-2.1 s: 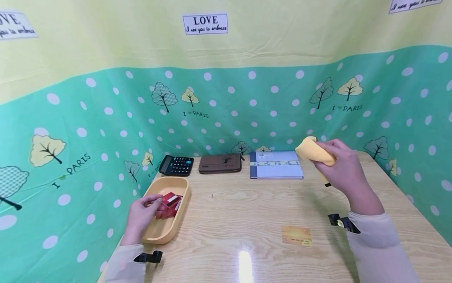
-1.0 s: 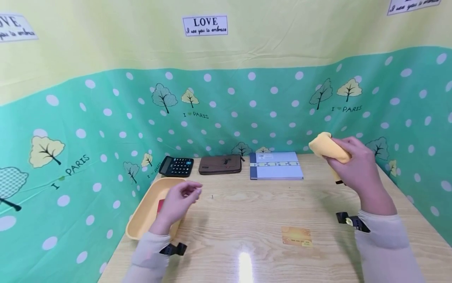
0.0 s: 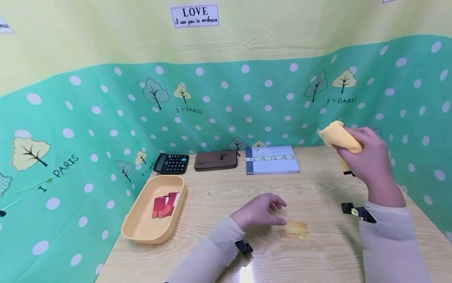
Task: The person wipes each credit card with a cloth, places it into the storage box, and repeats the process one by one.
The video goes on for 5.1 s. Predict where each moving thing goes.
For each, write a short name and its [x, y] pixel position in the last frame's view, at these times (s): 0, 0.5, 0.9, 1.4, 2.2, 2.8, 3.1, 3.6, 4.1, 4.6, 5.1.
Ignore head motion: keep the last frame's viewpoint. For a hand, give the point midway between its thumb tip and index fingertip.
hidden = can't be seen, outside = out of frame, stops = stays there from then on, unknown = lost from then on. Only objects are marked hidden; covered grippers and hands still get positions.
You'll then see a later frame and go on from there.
yellow cloth: [341, 138] [341, 138] [341, 138] [341, 138] [331, 140] [311, 144] [301, 147] [283, 155] [270, 163] [264, 169] [263, 170]
orange-gold credit card: [294, 230] [294, 230] [293, 229] [293, 229] [261, 180] [243, 165] [242, 163] [245, 164] [250, 169] stops
left hand: [284, 217] [285, 231] [283, 231] [281, 230] [250, 177] [230, 164] [228, 162] [231, 163] [239, 167] [239, 167] [243, 169]
right hand: [339, 137] [339, 137] [339, 137] [339, 137] [329, 140] [310, 144] [301, 147] [284, 155] [270, 164] [265, 171] [265, 171]

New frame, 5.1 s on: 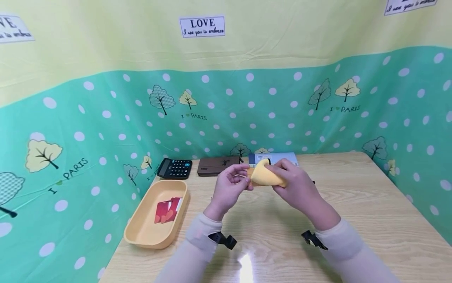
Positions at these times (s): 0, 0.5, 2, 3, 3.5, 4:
yellow cloth: [267, 175] [268, 172] [292, 159] [291, 159] [283, 162] [273, 169]
orange-gold credit card: [251, 175] [260, 182] [251, 165] [245, 165] [249, 167] [254, 173]
left hand: [247, 174] [249, 175] [233, 168] [231, 164] [234, 165] [245, 171]
right hand: [268, 177] [269, 174] [294, 159] [294, 159] [286, 162] [274, 169]

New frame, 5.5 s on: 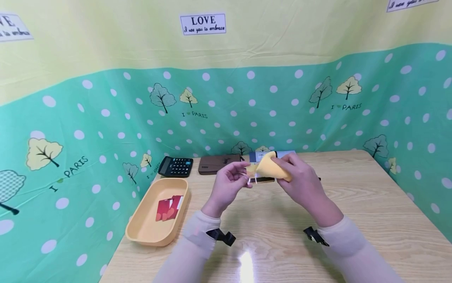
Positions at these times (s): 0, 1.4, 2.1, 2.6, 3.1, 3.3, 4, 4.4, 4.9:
yellow cloth: [272, 167] [294, 156] [315, 148] [331, 147] [341, 148] [343, 149] [347, 155] [348, 157] [351, 164]
orange-gold credit card: [256, 174] [253, 163] [227, 161] [189, 170] [169, 185] [168, 191] [172, 200] [174, 203] [175, 205]
left hand: [247, 172] [240, 167] [215, 168] [177, 176] [156, 191] [155, 194] [159, 202] [162, 206] [164, 202]
right hand: [274, 169] [297, 156] [317, 148] [331, 146] [343, 147] [346, 149] [348, 155] [349, 157] [352, 165]

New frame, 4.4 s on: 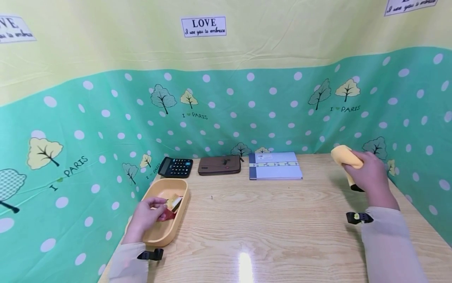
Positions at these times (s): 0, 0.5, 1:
yellow cloth: [347, 158] [350, 165] [350, 178]
left hand: [162, 206] [163, 202] [168, 193]
right hand: [348, 158] [350, 167] [352, 182]

